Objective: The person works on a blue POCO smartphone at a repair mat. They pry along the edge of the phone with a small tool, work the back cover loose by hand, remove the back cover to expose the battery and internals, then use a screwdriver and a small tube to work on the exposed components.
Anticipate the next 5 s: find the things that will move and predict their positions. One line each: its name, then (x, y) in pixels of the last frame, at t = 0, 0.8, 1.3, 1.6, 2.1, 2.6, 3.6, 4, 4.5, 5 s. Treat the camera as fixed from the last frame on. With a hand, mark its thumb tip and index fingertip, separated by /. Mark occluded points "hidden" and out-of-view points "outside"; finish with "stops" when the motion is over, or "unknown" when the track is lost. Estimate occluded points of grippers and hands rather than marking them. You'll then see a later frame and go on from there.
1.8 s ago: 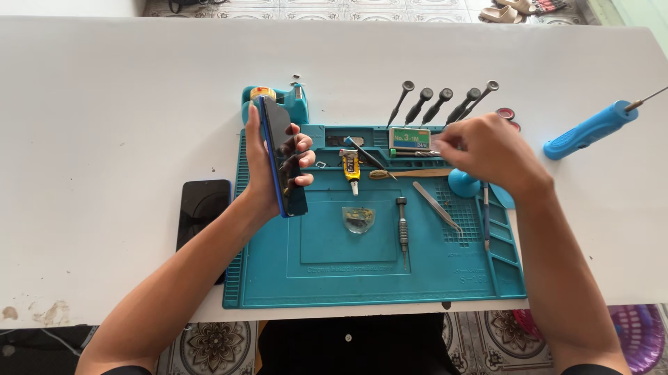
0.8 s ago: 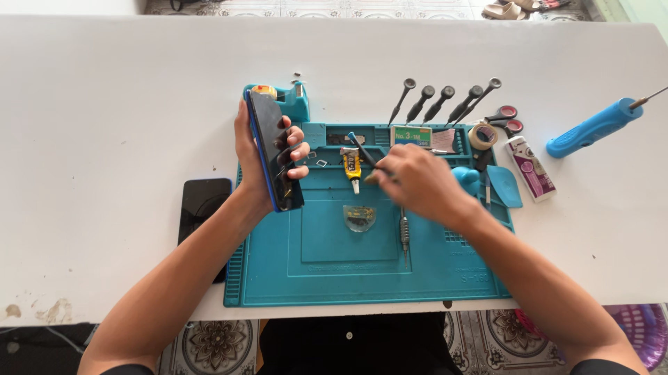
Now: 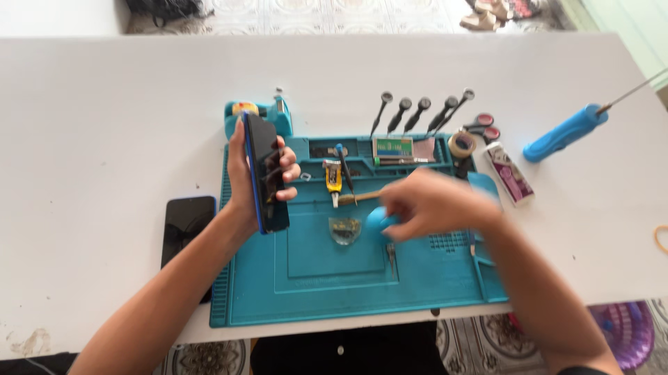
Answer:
blue POCO smartphone: (266, 173) (260, 176) (223, 157) (218, 158) (203, 156) (218, 155) (289, 191) (308, 194) (316, 200) (321, 205)
yellow glue tube: (333, 179) (356, 168) (318, 186) (318, 186) (318, 186) (318, 186) (318, 186) (318, 186) hidden hidden
left hand: (234, 120)/(279, 144) (226, 125)/(272, 146) (161, 111)/(240, 114) (154, 114)/(237, 112) (130, 110)/(222, 103) (148, 108)/(238, 107) (272, 142)/(302, 161) (292, 150)/(307, 163) (316, 163)/(309, 167) (325, 169)/(316, 172)
right hand: (390, 233)/(396, 218) (343, 218)/(365, 189) (344, 241)/(334, 201) (379, 187)/(380, 181) (357, 192)/(358, 169) (362, 181)/(363, 175) (357, 180)/(361, 177) (361, 181)/(349, 169) (365, 182)/(367, 176) (363, 185)/(367, 179)

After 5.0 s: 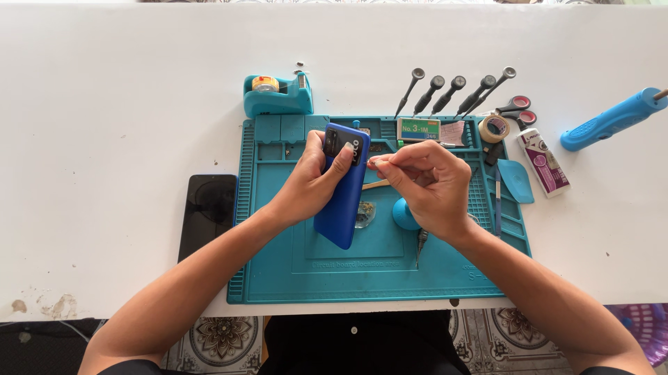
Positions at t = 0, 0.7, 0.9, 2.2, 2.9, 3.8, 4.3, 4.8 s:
blue POCO smartphone: (342, 185) (341, 186) (341, 185) (331, 185) (338, 189) (332, 171) stops
left hand: (348, 149)/(338, 151) (347, 147)/(338, 152) (348, 148)/(337, 151) (348, 158)/(339, 144) (359, 168)/(339, 146) (357, 194)/(360, 201) (364, 192)/(361, 205) (363, 197)/(360, 208)
right hand: (387, 166)/(391, 161) (388, 166)/(392, 161) (388, 166)/(392, 161) (380, 167)/(376, 158) (391, 171)/(381, 163) (388, 173)/(372, 163) (380, 190)/(377, 194) (377, 193)/(377, 200)

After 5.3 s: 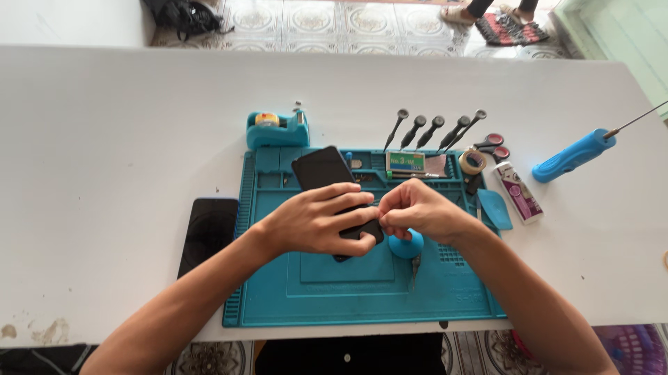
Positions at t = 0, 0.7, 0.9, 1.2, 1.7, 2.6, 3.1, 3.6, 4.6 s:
blue POCO smartphone: (337, 202) (335, 196) (335, 196) (335, 196) (332, 195) (276, 153) (277, 152) (261, 160) (305, 180)
SIM card tray: hidden hidden hidden (380, 213) (381, 211) (292, 213) (270, 221) stops
left hand: (366, 227)/(367, 236) (368, 223)/(367, 232) (364, 219)/(365, 229) (370, 225)/(369, 235) (365, 220)/(361, 230) (319, 167)/(307, 169) (324, 170)/(309, 164) (285, 172)/(250, 132) (279, 142)/(295, 148)
right hand: (384, 220)/(381, 226) (383, 217)/(387, 227) (383, 213)/(386, 224) (385, 214)/(382, 224) (390, 210)/(385, 217) (312, 203)/(319, 211) (276, 206)/(284, 208) (369, 180)/(367, 180) (353, 259)/(360, 220)

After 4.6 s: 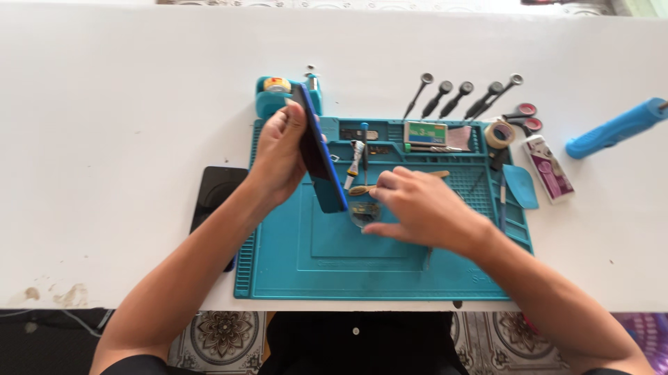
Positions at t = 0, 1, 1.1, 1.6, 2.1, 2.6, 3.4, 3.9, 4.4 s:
blue POCO smartphone: (320, 149) (317, 172) (327, 176) (335, 182) (336, 182) (340, 181) (338, 177) (338, 176) (334, 172)
clear plastic pry pick: (364, 215) (390, 175) (384, 165) (349, 157) (352, 158) (353, 152) (346, 153) stops
left hand: (294, 106)/(311, 114) (284, 108)/(324, 98) (301, 124)/(330, 105) (320, 138)/(329, 114) (316, 141)/(339, 121) (326, 142)/(336, 118) (322, 132)/(332, 117) (320, 125)/(334, 112) (313, 117)/(336, 110)
right hand: (367, 231)/(375, 192) (379, 176)/(383, 182) (373, 170)/(377, 175) (344, 171)/(352, 173) (346, 169)/(360, 175) (351, 169)/(368, 173) (349, 164)/(362, 164) (347, 153)/(360, 158) (339, 159)/(346, 163)

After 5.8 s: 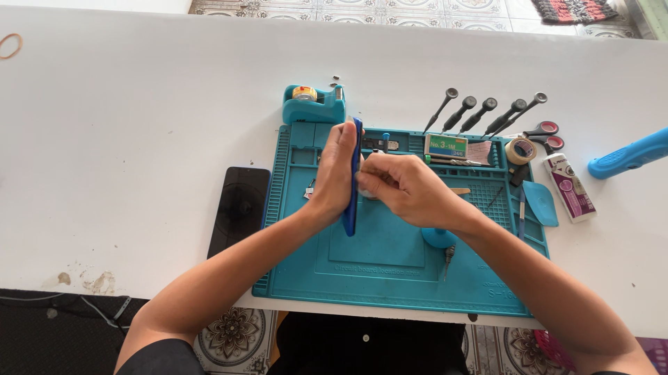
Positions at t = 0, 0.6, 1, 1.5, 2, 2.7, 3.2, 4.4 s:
blue POCO smartphone: (353, 177) (358, 164) (345, 154) (342, 154) (332, 142) (339, 155) (336, 153) (349, 166)
clear plastic pry pick: (366, 177) (385, 164) (362, 198) (355, 215) (351, 227) (367, 181) (364, 180) (379, 159)
left hand: (346, 125)/(364, 138) (352, 128)/(367, 140) (339, 115)/(347, 147) (331, 114)/(344, 152) (320, 105)/(340, 135) (333, 122)/(345, 142) (333, 123)/(342, 136) (344, 133)/(355, 143)
right hand: (358, 180)/(361, 188) (377, 156)/(377, 187) (348, 200)/(355, 218) (341, 217)/(345, 221) (342, 231)/(360, 236) (359, 179)/(366, 208) (352, 181)/(365, 207) (368, 157)/(376, 187)

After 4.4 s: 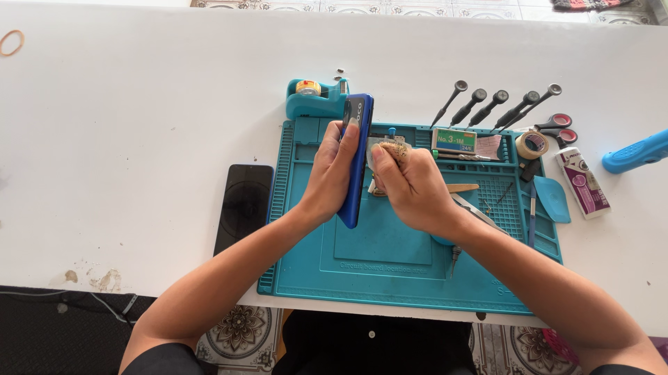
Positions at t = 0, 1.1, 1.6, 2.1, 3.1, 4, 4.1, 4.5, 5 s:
blue POCO smartphone: (356, 160) (342, 149) (347, 140) (349, 141) (342, 138) (330, 122) (327, 123) (328, 129) (329, 137)
clear plastic pry pick: (387, 153) (361, 194) (368, 173) (365, 194) (361, 210) (364, 180) (369, 173) (368, 164) (370, 171)
left hand: (351, 126)/(362, 137) (331, 114)/(344, 140) (354, 129)/(359, 133) (357, 131)/(360, 140) (346, 123)/(352, 142) (332, 112)/(338, 121) (329, 114)/(334, 123) (328, 122)/(335, 114) (342, 135)/(326, 109)
right hand: (376, 152)/(384, 183) (346, 197)/(360, 219) (353, 181)/(362, 203) (355, 198)/(355, 207) (356, 195)/(363, 197) (365, 175)/(354, 149) (383, 169)/(356, 131) (362, 172)/(361, 129) (358, 175)/(354, 176)

